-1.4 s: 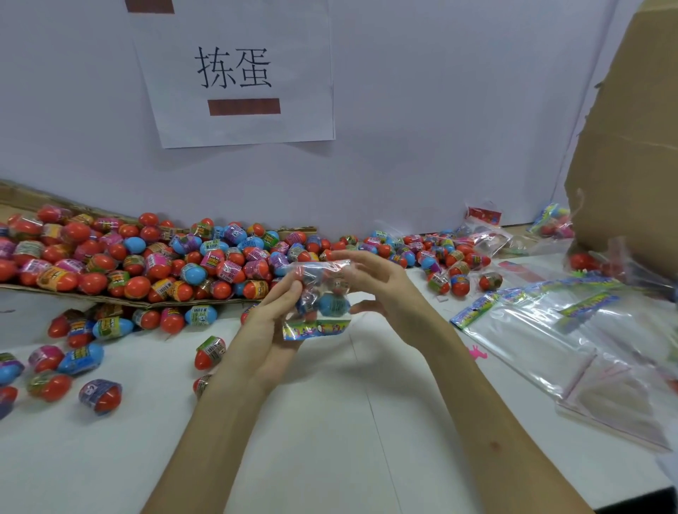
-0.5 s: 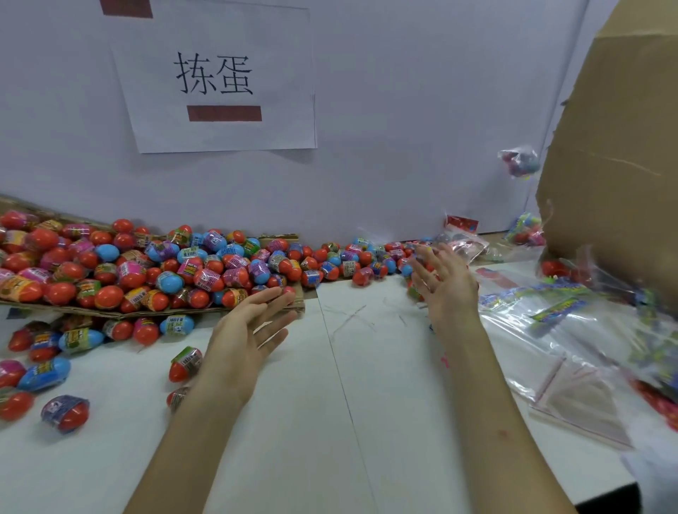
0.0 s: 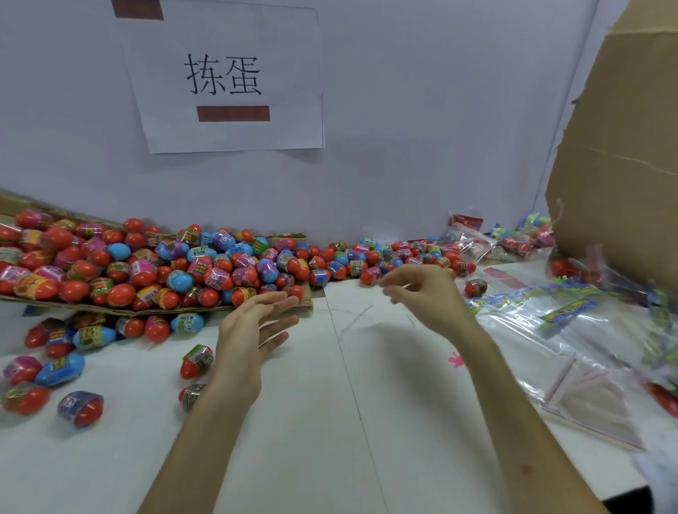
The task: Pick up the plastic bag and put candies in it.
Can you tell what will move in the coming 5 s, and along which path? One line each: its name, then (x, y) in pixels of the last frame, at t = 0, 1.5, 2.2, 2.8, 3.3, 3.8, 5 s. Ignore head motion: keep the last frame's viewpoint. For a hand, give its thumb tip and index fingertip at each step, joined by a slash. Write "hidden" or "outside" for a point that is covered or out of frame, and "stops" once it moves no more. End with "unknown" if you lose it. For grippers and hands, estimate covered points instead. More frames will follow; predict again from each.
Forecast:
clear plastic bag with colorful header: hidden (329, 333) (293, 303) (289, 313) (281, 310) (287, 307) (279, 294)
left hand: (263, 310)/(284, 298) (333, 308)/(347, 311) (287, 305)/(289, 287) (304, 301)/(312, 310) (287, 292)/(296, 297) (285, 282)/(299, 294) (300, 287)/(314, 289)
right hand: (387, 286)/(378, 283) (322, 281)/(316, 291) (325, 303)/(324, 310) (320, 288)/(320, 303) (301, 318)/(301, 272) (308, 307)/(297, 288) (301, 303)/(290, 308)

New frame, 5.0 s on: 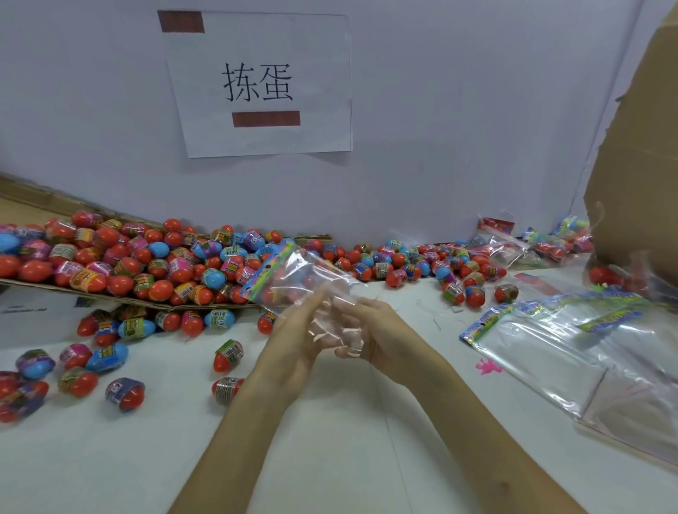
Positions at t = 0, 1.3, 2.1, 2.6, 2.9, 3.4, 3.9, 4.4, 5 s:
clear plastic bag with colorful header: (307, 294) (279, 296) (280, 290) (292, 306) (294, 305) (287, 301) stops
red egg with pink wrapper: hidden (378, 257) (344, 293) (344, 289) (347, 288) (338, 292) (329, 294) (316, 307) (300, 316)
left hand: (327, 287)/(341, 290) (291, 285)/(301, 283) (303, 286)/(307, 280) (314, 292)/(319, 287) (313, 294)/(318, 287) (315, 294)/(319, 291) (297, 288)/(311, 285) (305, 288)/(319, 287) (303, 286)/(317, 285)
right hand: (328, 303)/(317, 308) (374, 253)/(375, 249) (349, 273)/(341, 278) (350, 271)/(343, 273) (350, 271)/(345, 269) (342, 277)/(331, 283) (338, 286)/(336, 277) (333, 298)/(329, 295) (359, 284)/(349, 273)

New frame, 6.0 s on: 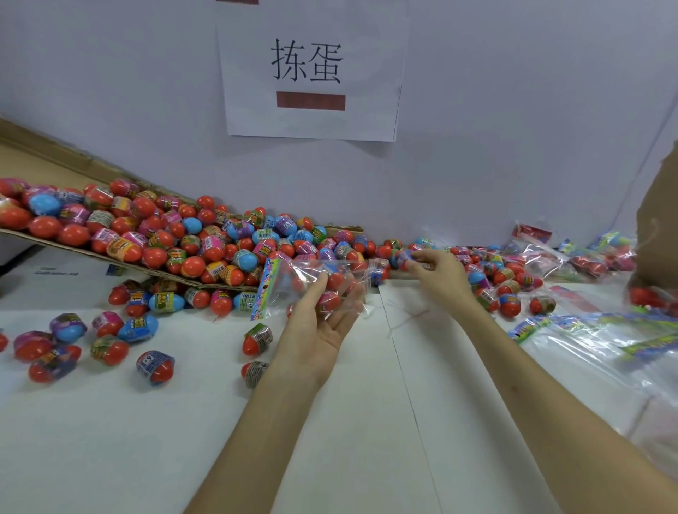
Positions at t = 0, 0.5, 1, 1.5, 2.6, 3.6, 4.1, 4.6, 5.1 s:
clear plastic bag with colorful header: (311, 288) (307, 286) (324, 286) (324, 290) (319, 291) (369, 297) (379, 303) (399, 307) (395, 320)
red egg with pink wrapper: (327, 302) (325, 301) (346, 309) (340, 311) (313, 299) (378, 313) (398, 321) (409, 330) (410, 345)
red egg with blue wrapper: (405, 260) (379, 283) (367, 282) (314, 289) (305, 282) (348, 308) (371, 323) (383, 311) (371, 322)
red egg with green-gold wrapper: hidden hidden hidden (401, 277) (355, 300) (400, 292) (388, 295) (410, 307) (412, 318)
left hand: (330, 273)/(342, 273) (329, 273)/(339, 272) (356, 284)/(356, 281) (349, 284)/(358, 283) (349, 283)/(361, 285) (331, 259)/(360, 272) (374, 287)/(378, 288) (394, 317)/(383, 288) (402, 315)/(395, 299)
right hand: (406, 258)/(408, 253) (390, 285)/(382, 273) (376, 294)/(377, 268) (404, 289)/(388, 266) (361, 295)/(363, 283) (428, 282)/(420, 284) (404, 278)/(406, 247) (394, 282)/(409, 293) (394, 281)/(391, 280)

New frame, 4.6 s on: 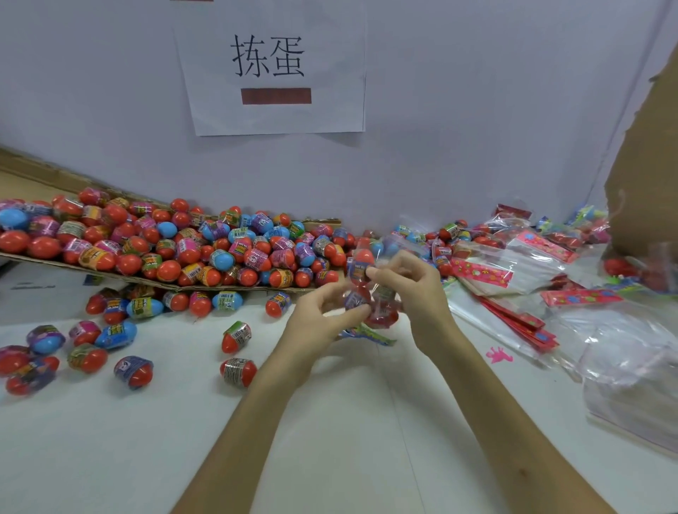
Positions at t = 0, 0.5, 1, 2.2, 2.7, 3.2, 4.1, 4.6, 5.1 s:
clear plastic bag with colorful header: (373, 295) (369, 308) (348, 304) (342, 305) (341, 311) (301, 288) (311, 295) (317, 307) (334, 314)
red egg with pink wrapper: (383, 316) (385, 331) (363, 327) (354, 327) (359, 330) (325, 300) (325, 313) (326, 325) (337, 335)
red egg with blue wrapper: (357, 300) (346, 312) (336, 324) (325, 324) (328, 331) (298, 312) (298, 321) hidden hidden
red egg with green-gold wrapper: (383, 294) (386, 304) (363, 299) (349, 300) (350, 302) (311, 276) (315, 287) (317, 298) (337, 303)
left hand: (368, 304)/(357, 277) (375, 302)/(369, 287) (343, 279)/(346, 275) (312, 263)/(324, 258) (309, 264)/(320, 260) (259, 261)/(268, 253) (262, 254)/(277, 252) (270, 260)/(284, 257) (294, 262)/(302, 256)
right hand: (366, 271)/(380, 280) (366, 269)/(362, 269) (363, 270)/(362, 279) (360, 264)/(363, 270) (364, 263)/(361, 267) (340, 299)/(347, 307) (349, 274)/(351, 285) (340, 292)/(341, 301) (363, 264)/(357, 270)

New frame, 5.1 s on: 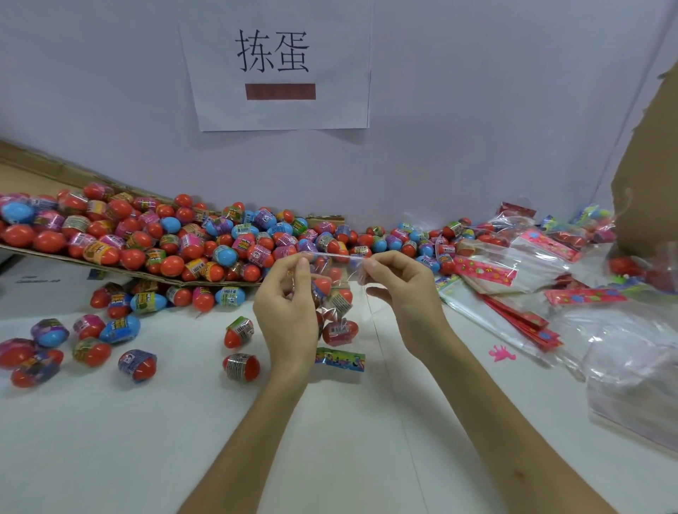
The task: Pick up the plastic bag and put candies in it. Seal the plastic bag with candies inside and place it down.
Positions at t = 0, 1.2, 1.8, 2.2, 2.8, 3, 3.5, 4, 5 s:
clear plastic bag with colorful header: (337, 311) (295, 297) (308, 290) (309, 292) (312, 293) (321, 297) (349, 319) (342, 323) (353, 328)
red egg with pink wrapper: (340, 332) (312, 309) (330, 299) (329, 291) (327, 311) (333, 318) (358, 346) (348, 349) (363, 351)
red egg with blue wrapper: hidden hidden (305, 310) (307, 313) (306, 318) (305, 320) (332, 337) (322, 340) hidden
red egg with green-gold wrapper: (340, 300) (298, 289) (310, 279) (309, 280) (318, 286) (327, 289) (362, 320) (352, 323) (364, 326)
left hand: (298, 258)/(306, 252) (243, 272)/(255, 269) (262, 276)/(271, 269) (262, 275)/(272, 270) (257, 257)/(268, 254) (277, 249)/(291, 249) (328, 270)/(342, 266) (317, 271)/(329, 262) (335, 275)/(347, 269)
right hand: (367, 261)/(360, 266) (324, 305)/(325, 292) (305, 317)/(312, 314) (312, 340)/(325, 356) (338, 302)/(344, 311) (346, 291)/(350, 293) (371, 271)/(384, 257) (370, 268)/(374, 254) (351, 277)/(350, 269)

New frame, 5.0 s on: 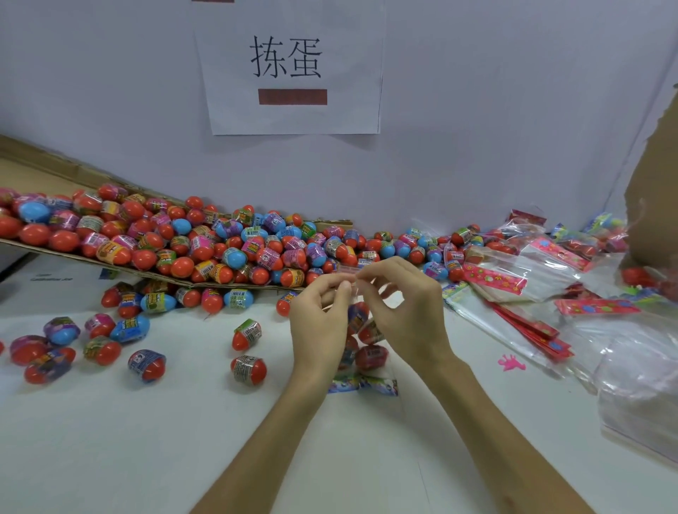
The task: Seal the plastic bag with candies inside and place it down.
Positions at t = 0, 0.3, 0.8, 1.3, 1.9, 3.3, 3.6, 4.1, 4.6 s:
clear plastic bag with colorful header: (361, 334) (369, 343) (371, 347) (371, 353) (334, 329) (344, 329) (344, 326) (354, 316) (369, 301)
red egg with pink wrapper: (371, 357) (375, 366) (374, 370) (375, 374) (340, 350) (351, 350) (353, 344) (366, 334) (382, 320)
red egg with blue wrapper: hidden hidden hidden hidden (317, 346) (326, 345) (326, 342) (340, 330) (355, 314)
red egg with green-gold wrapper: (372, 332) (378, 340) (378, 343) (382, 348) (341, 323) (353, 323) (352, 318) (367, 309) (382, 296)
thin adhesive backing strip: hidden hidden hidden (388, 280) (415, 275) hidden hidden hidden hidden
left hand: (344, 280)/(356, 274) (358, 286)/(372, 271) (358, 290)/(370, 278) (360, 292)/(372, 293) (301, 280)/(313, 275) (316, 277)/(329, 276) (314, 274)/(327, 276) (330, 269)/(333, 279) (314, 272)/(321, 281)
right hand: (360, 282)/(359, 274) (363, 281)/(361, 271) (369, 282)/(365, 278) (401, 262)/(398, 264) (413, 259)/(412, 262) (492, 117)/(457, 113) (393, 247)/(391, 259) (386, 286)/(382, 290) (391, 280)/(393, 281)

